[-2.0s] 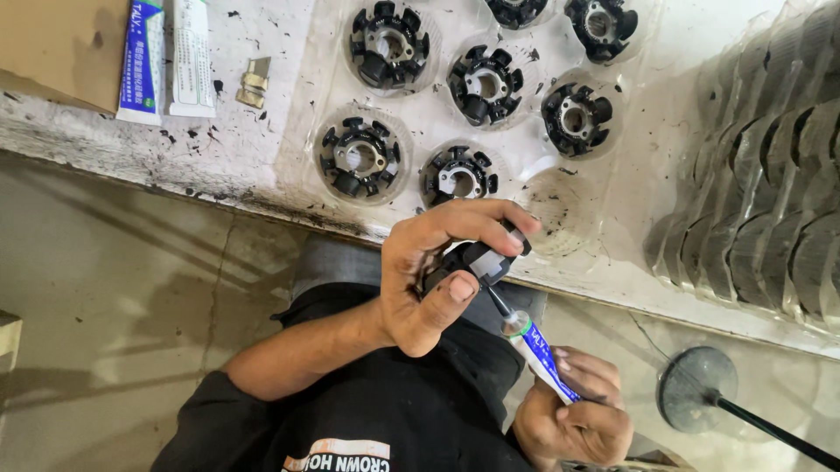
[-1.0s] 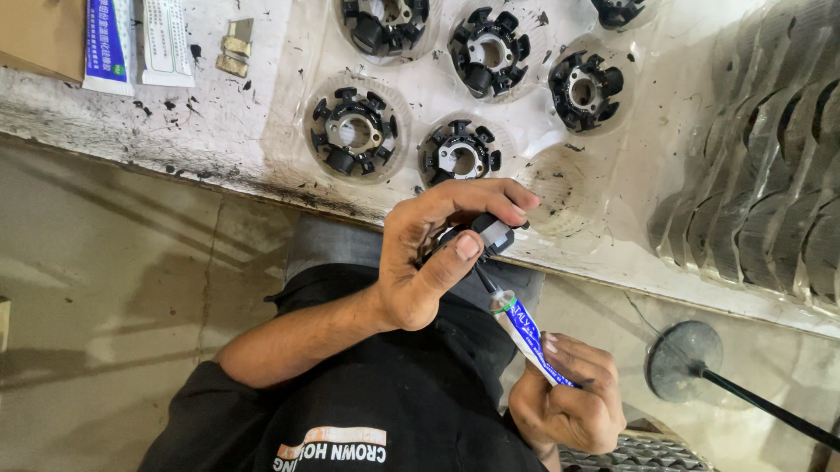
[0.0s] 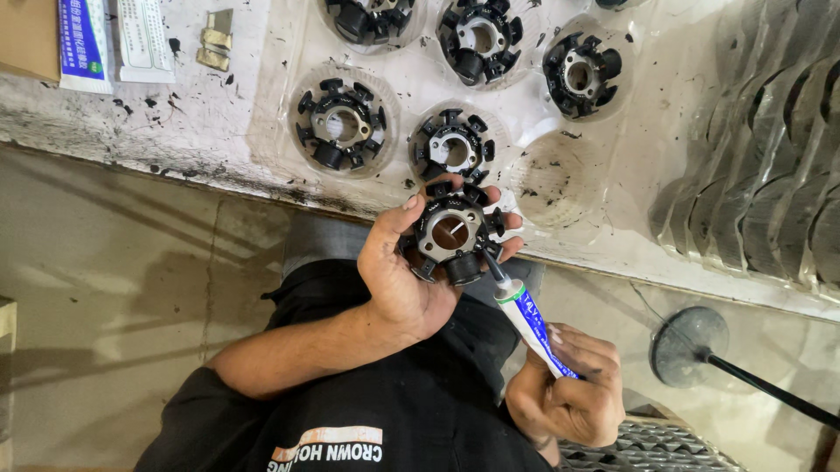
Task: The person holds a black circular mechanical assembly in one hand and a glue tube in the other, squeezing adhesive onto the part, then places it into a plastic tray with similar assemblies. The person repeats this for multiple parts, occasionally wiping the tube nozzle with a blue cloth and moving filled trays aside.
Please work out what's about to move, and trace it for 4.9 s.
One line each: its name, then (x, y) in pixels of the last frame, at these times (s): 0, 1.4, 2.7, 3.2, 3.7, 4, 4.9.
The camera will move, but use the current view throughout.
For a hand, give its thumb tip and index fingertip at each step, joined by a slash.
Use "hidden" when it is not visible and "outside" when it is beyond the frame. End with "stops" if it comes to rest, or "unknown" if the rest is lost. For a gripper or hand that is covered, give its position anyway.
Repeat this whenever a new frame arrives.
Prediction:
blue and white glue tube with black nozzle: (529, 324) (625, 331) (614, 296) (522, 334) (522, 327) (526, 328) (535, 335)
black circular stator assembly: (453, 233) (571, 187) (552, 177) stops
black circular stator assembly: (580, 75) (580, 75) (533, 169) (481, 243) (476, 257) (480, 256) (475, 234)
left hand: (411, 202)/(458, 183) (581, 158)/(591, 150) (540, 205)/(557, 90) (482, 263)/(509, 223) (489, 268)/(516, 230) (495, 263)/(517, 229) (470, 236)/(491, 205)
right hand: (542, 324)/(556, 381) (619, 343)/(630, 387) (595, 319)/(626, 349) (538, 339)/(563, 382) (539, 333)/(553, 383) (552, 336)/(561, 386) (546, 334)/(563, 391)

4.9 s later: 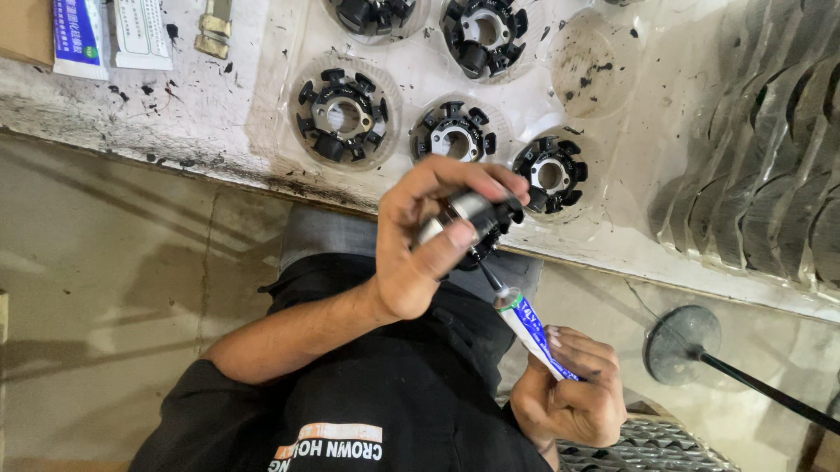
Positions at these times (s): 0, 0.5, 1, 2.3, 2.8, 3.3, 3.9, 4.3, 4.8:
blue and white glue tube with black nozzle: (529, 329) (535, 328) (535, 329) (612, 306) (590, 306) (610, 292) (538, 317) (518, 332) (517, 328)
black circular stator assembly: (470, 226) (462, 234) (466, 234) (582, 58) stops
black circular stator assembly: hidden hidden hidden hidden hidden outside (464, 177) (475, 229) (475, 249)
left hand: (464, 226)/(486, 196) (426, 206)/(468, 182) (429, 200)/(474, 184) unknown
right hand: (540, 328)/(557, 385) (543, 325)/(555, 384) (543, 328)/(560, 387) (605, 312)/(624, 360) (587, 317)/(607, 361) (607, 317)/(620, 349) (537, 337)/(566, 368) (517, 371)/(551, 382) (535, 332)/(550, 380)

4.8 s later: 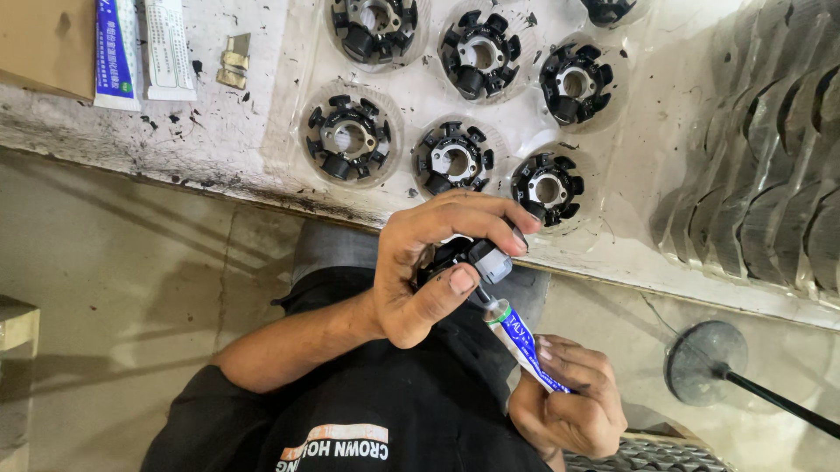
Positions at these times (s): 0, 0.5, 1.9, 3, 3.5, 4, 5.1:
blue and white glue tube with black nozzle: (517, 341) (519, 344) (530, 333) (547, 322) (542, 322) (573, 313) (497, 334)
black circular stator assembly: (466, 262) (471, 257) (461, 240) hidden hidden hidden hidden
black circular stator assembly: hidden hidden hidden hidden hidden outside (437, 255)
left hand: (464, 275)/(497, 250) (465, 268)/(500, 248) (417, 209)/(471, 190) unknown
right hand: (535, 345)/(551, 393) (516, 365)/(552, 405) (535, 333)/(558, 387) (546, 328)/(573, 380) (543, 325)/(568, 373) (568, 323)/(591, 357) (519, 352)/(536, 383)

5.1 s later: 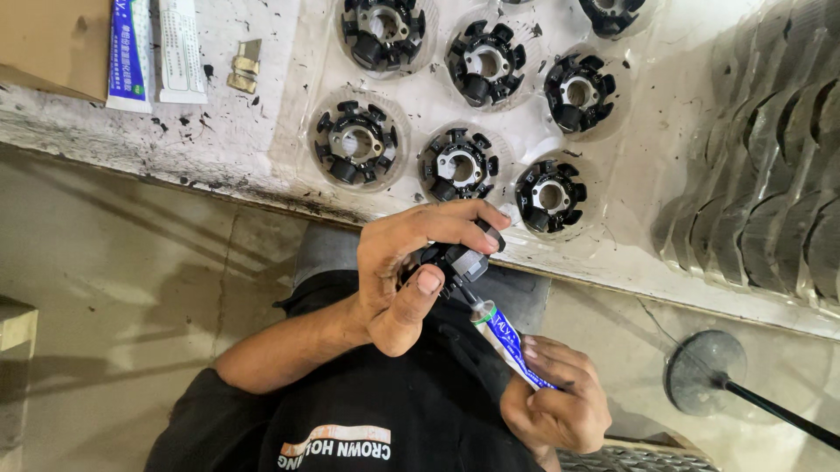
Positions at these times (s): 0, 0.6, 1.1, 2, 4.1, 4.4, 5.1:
blue and white glue tube with black nozzle: (503, 340) (511, 344) (507, 344) (525, 340) (503, 295) (462, 277) (406, 307)
left hand: (432, 271)/(476, 241) (444, 259)/(487, 238) (419, 245)/(462, 227) (407, 211)/(456, 197) (381, 24)/outside (86, 122)/(48, 115) outside
right hand: (524, 357)/(541, 389) (530, 349)/(546, 399) (527, 347)/(546, 398) (529, 340)/(555, 391) (508, 304)/(542, 347) (465, 290)/(499, 327) (413, 315)/(455, 350)

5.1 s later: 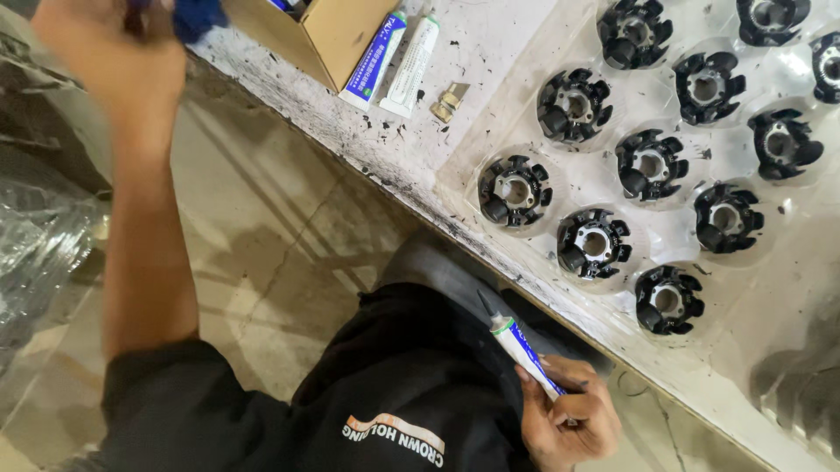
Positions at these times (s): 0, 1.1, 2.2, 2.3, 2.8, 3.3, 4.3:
blue and white glue tube with black nozzle: (521, 351) (540, 309) (538, 342) (536, 344) (528, 341) (524, 343) (510, 335)
blue cloth: (193, 17) (488, 258) (498, 302) (492, 298) (490, 311) (478, 319) (466, 307)
left hand: (156, 4)/outside (491, 262)/(512, 250) (482, 298)/(488, 272) (479, 298)/(489, 259) (506, 310)/(513, 287) (502, 308)/(492, 292) (487, 289)/(480, 270)
right hand: (525, 362)/(559, 411) (540, 325)/(573, 360) (541, 361)/(576, 401) (542, 360)/(576, 400) (533, 359)/(567, 393) (521, 358)/(565, 365) (545, 373)/(586, 378)

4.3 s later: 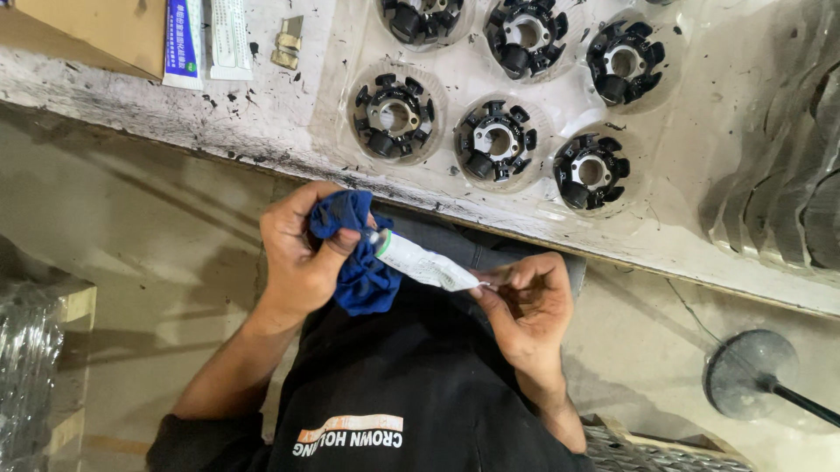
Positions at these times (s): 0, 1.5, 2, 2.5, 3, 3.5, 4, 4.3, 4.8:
blue cloth: (356, 252) (367, 230) (370, 233) (374, 231) (373, 240) (375, 242) (373, 243) (382, 240) (385, 240)
left hand: (366, 225)/(360, 209) (377, 210)/(376, 193) (386, 210)/(379, 198) (386, 208)/(381, 193) (388, 218)/(378, 206) (390, 219)/(383, 205) (388, 216)/(385, 200) (395, 215)/(392, 204) (399, 218)/(392, 209)
right hand: (478, 286)/(513, 276) (416, 309)/(411, 311) (423, 305)/(410, 303) (423, 300)/(408, 302) (419, 306)/(409, 307) (421, 304)/(410, 305) (435, 294)/(409, 301) (446, 284)/(424, 297) (431, 295)/(424, 303)

